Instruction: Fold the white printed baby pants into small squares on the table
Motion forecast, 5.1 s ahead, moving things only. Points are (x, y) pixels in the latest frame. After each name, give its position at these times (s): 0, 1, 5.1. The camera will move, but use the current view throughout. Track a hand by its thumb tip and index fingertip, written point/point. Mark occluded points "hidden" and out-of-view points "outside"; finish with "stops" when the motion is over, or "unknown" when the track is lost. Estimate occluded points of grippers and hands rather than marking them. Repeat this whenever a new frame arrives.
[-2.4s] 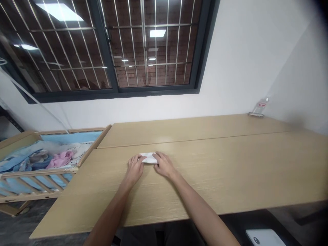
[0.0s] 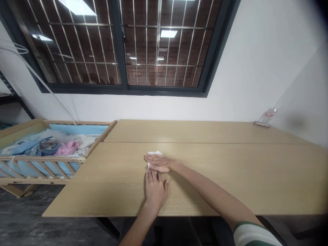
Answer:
white printed baby pants: (154, 161) (155, 162) (133, 203)
left hand: (166, 179)/(159, 169) (152, 164)/(145, 166) unknown
right hand: (149, 167)/(145, 160) (157, 152)/(158, 152) (161, 177)/(156, 175)

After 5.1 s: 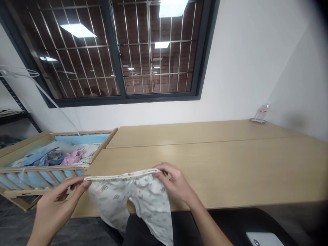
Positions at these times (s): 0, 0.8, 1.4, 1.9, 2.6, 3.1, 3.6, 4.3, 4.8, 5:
white printed baby pants: (131, 195) (156, 175) (157, 175) (156, 170) (155, 168) (155, 169) (155, 170) (151, 172) (144, 175) (142, 176)
right hand: (155, 172)/(152, 172) (169, 154)/(166, 153) (168, 156)/(165, 157) (165, 152)/(162, 148) (167, 146)/(167, 146) (165, 148)/(166, 150) (165, 147)/(164, 148) (160, 142)/(160, 141) (144, 144)/(145, 142) (141, 146)/(142, 143)

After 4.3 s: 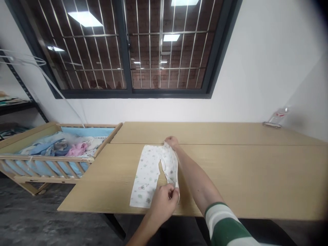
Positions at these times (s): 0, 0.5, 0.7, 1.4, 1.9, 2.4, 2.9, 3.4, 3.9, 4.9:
white printed baby pants: (156, 172) (150, 174) (147, 175) (146, 176) (148, 173) (148, 173) (148, 173) (148, 173) (148, 173) (151, 179)
left hand: (177, 188)/(175, 200) (142, 190)/(138, 204) (138, 192)/(134, 206) (130, 201)/(129, 210) (148, 208)/(144, 193) (150, 215)/(149, 202) (150, 216)/(153, 198) (150, 217)/(153, 199) (139, 206)/(141, 190) (137, 215)/(145, 210)
right hand: (165, 141)/(166, 140) (149, 142)/(150, 139) (146, 143)/(147, 141) (144, 143)/(144, 143) (132, 183)/(125, 173) (136, 202)/(127, 190) (143, 168)/(139, 159) (147, 153)/(144, 148) (149, 177)/(145, 175) (159, 214)/(154, 212)

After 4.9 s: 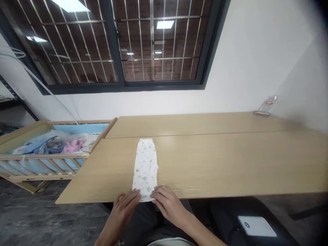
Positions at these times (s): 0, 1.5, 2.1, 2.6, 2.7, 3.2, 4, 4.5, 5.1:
white printed baby pants: (146, 168) (149, 157) (150, 152) stops
left hand: (134, 201)/(142, 196) (142, 144)/(143, 145) (150, 158)/(147, 155) (158, 174)/(154, 165) (158, 174)/(154, 166) (159, 174)/(153, 164) (155, 174)/(151, 163) (140, 165)/(143, 166) (141, 157)/(143, 158)
right hand: (155, 199)/(150, 197) (155, 143)/(152, 144) (155, 139)/(154, 136) (139, 174)/(130, 168) (141, 171)/(132, 165) (145, 157)/(140, 151) (149, 142)/(147, 135) (158, 166)/(155, 163) (160, 156)/(158, 156)

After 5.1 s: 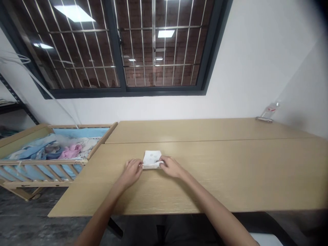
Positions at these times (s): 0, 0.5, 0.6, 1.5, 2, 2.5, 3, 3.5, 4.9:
white printed baby pants: (152, 160) (154, 157) (154, 157) (154, 155) (154, 155) (154, 157) (155, 153) (158, 162) (158, 160)
left hand: (141, 165)/(143, 166) (145, 149)/(146, 149) (145, 149)/(146, 150) (158, 159)/(154, 149) (154, 158)/(148, 150) (153, 163)/(151, 153) (149, 155)/(150, 152) (156, 161)/(151, 155) (172, 183)/(166, 168)
right hand: (161, 164)/(158, 164) (162, 149)/(160, 148) (162, 149)/(161, 148) (152, 160)/(151, 151) (157, 155)/(159, 149) (156, 163)/(156, 152) (161, 155)/(160, 149) (160, 150)/(166, 147) (155, 181)/(146, 170)

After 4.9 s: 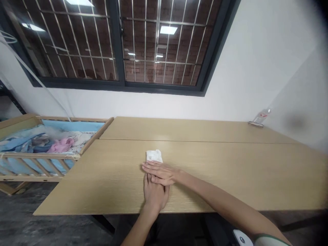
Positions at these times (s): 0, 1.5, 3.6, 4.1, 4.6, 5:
white printed baby pants: (154, 159) (155, 161) hidden hidden (138, 184) (157, 175)
left hand: (167, 181)/(161, 166) (150, 161)/(143, 162) unknown
right hand: (151, 179)/(142, 168) (156, 152)/(156, 151) unknown

